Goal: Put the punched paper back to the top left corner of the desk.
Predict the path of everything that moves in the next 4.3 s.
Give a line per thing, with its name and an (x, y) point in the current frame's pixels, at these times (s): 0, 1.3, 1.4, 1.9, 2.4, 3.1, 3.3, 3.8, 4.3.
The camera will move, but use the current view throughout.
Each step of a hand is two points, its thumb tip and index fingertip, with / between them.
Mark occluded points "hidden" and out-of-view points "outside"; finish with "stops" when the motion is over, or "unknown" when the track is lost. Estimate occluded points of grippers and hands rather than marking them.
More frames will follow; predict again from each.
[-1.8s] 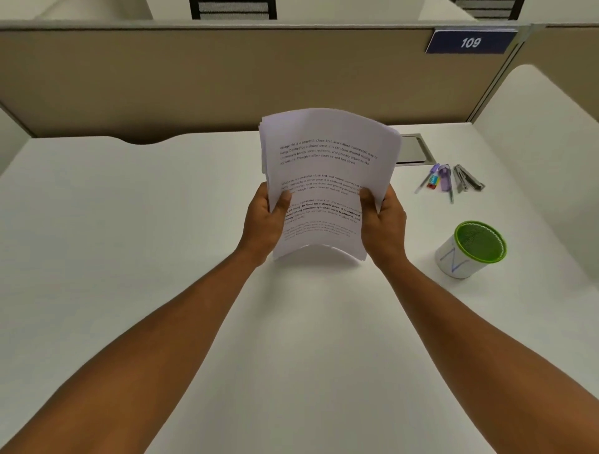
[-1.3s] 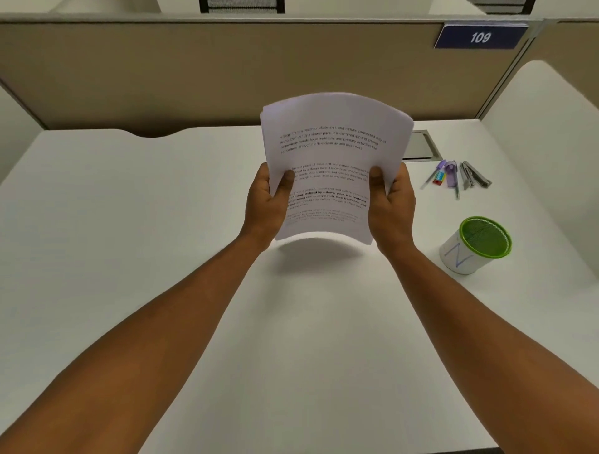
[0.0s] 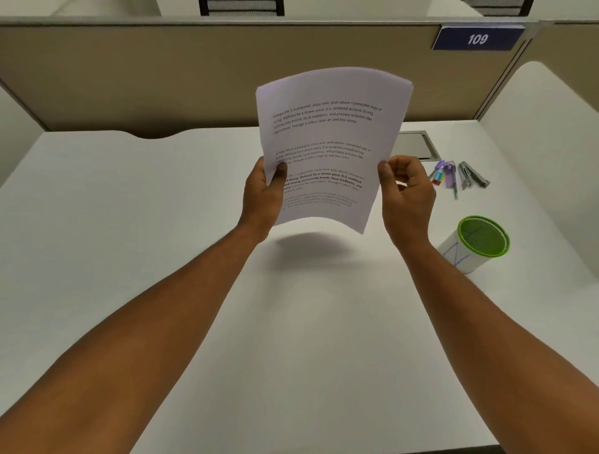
stack of printed paper: (329, 150) (330, 178) (329, 174) (286, 169) (293, 176) (254, 149) (209, 160) (70, 204) outside
left hand: (282, 162)/(285, 154) (289, 189)/(289, 179) (288, 185)/(288, 175) (252, 187)/(251, 173) (260, 207)/(257, 193) (220, 177)/(225, 168) (181, 179)/(178, 174) (25, 211)/(36, 211) outside
right hand: (385, 163)/(384, 168) (379, 187)/(375, 187) (381, 181)/(376, 183) (343, 191)/(336, 193) (336, 213)/(332, 210) (311, 175)/(308, 187) (274, 181)/(267, 189) (145, 213)/(138, 223) (52, 243)/(57, 247)

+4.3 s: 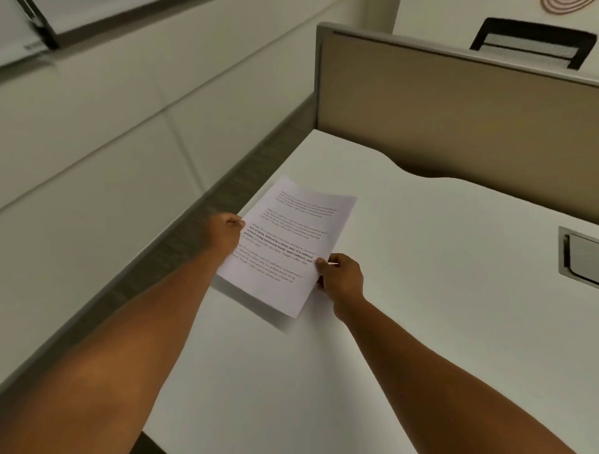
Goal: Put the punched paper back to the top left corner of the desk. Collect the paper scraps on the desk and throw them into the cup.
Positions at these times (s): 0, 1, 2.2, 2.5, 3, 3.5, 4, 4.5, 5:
stack of printed paper: (285, 242) (270, 252) (327, 267) (327, 267) (327, 267) (327, 267) hidden hidden hidden
left hand: (244, 223)/(243, 221) (231, 223)/(225, 225) (571, 365)/(560, 332) (584, 375)/(554, 335) outside/(596, 350) outside/(598, 359) outside outside outside
right hand: (323, 260)/(323, 264) (322, 263)/(332, 263) outside outside outside outside outside outside outside

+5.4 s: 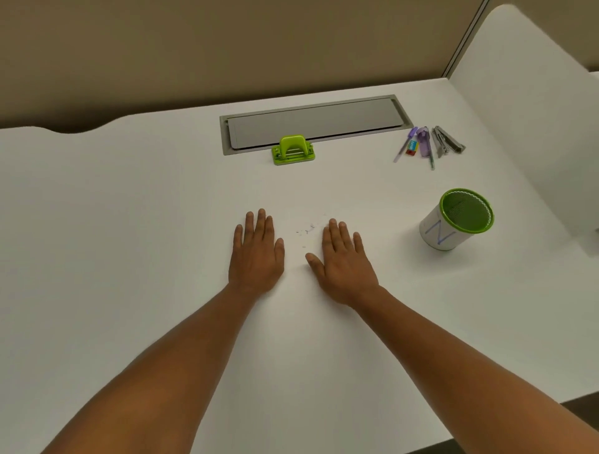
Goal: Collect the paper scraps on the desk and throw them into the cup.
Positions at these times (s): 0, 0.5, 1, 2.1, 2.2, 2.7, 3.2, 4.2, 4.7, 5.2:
tiny paper scraps: (307, 229) (317, 229) (327, 228) (377, 187) (418, 177) (470, 202) (324, 232) (324, 232) (316, 231) (312, 236)
right hand: (311, 251)/(330, 224) (316, 241)/(316, 218) (317, 233)/(335, 234) (371, 190)/(370, 190) (414, 178)/(415, 181) (479, 203)/(470, 198) (437, 189)/(434, 191) (325, 248)/(354, 227) (318, 233)/(330, 225) (319, 233)/(323, 239)

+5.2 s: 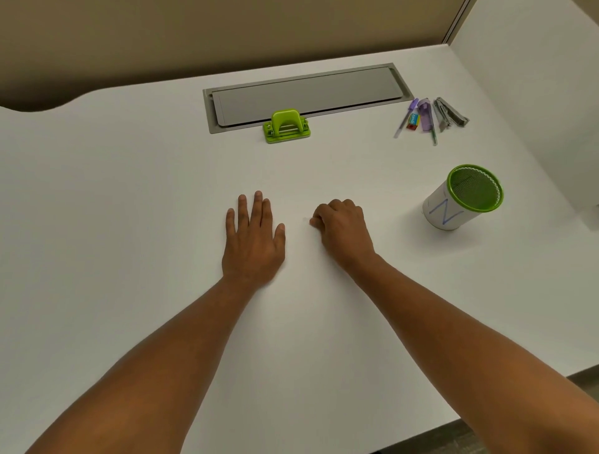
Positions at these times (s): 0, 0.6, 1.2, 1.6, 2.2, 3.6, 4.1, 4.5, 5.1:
tiny paper scraps: (312, 220) (429, 156) (479, 185) (317, 217) (317, 217) (346, 190) (485, 154) (484, 177) (336, 215)
right hand: (319, 217)/(323, 223) (428, 155)/(429, 162) (488, 180)/(477, 174) (488, 164)/(482, 162) (318, 215)/(323, 212) (347, 191)/(348, 196) (479, 156)/(480, 160) (490, 177)/(482, 174) (338, 217)/(339, 205)

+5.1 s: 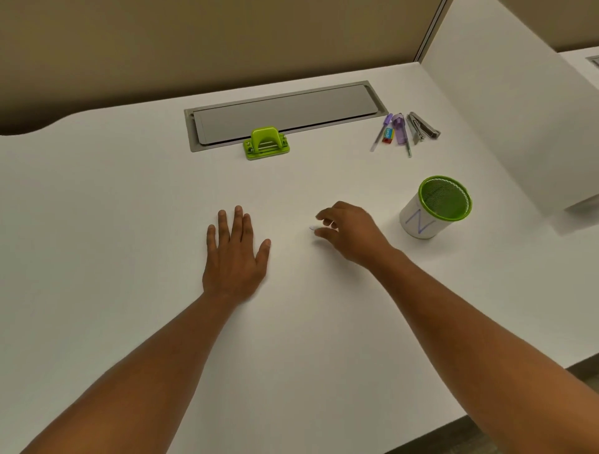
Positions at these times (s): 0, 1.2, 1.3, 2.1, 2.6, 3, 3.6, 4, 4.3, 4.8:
tiny paper scraps: (314, 228) (344, 184) (370, 169) (314, 231) (314, 231) (315, 235) (387, 191) (444, 194) (317, 231) (317, 231)
right hand: (316, 230)/(318, 218) (343, 187)/(345, 187) (365, 175)/(369, 177) (464, 178)/(454, 172) (324, 230)/(314, 224) (324, 234)/(323, 237) (387, 189)/(383, 194) (458, 193)/(452, 191) (448, 180)/(435, 166) (365, 202)/(388, 192)

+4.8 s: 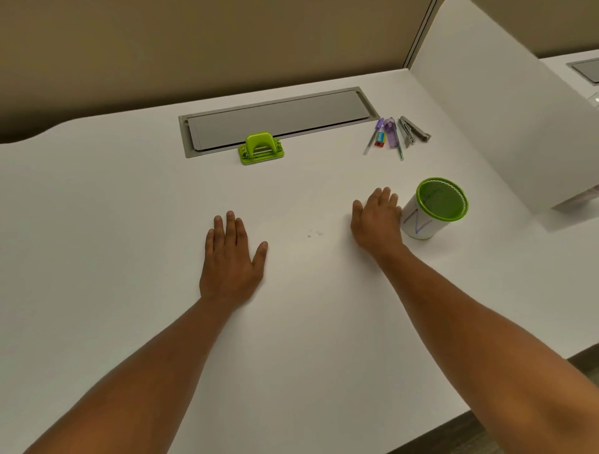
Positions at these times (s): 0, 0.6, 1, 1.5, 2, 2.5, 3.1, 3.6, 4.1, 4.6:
tiny paper scraps: (315, 233) (315, 233) (315, 233) (313, 235) (312, 235) (409, 177) (443, 201) (320, 236) (318, 236) (363, 198)
right hand: (360, 204)/(382, 194) (301, 246)/(309, 224) (308, 248)/(323, 226) (321, 238)/(325, 245) (327, 240)/(323, 242) (421, 186)/(411, 184) (464, 188)/(452, 183) (347, 216)/(343, 213) (325, 232)/(328, 238) (363, 194)/(362, 201)

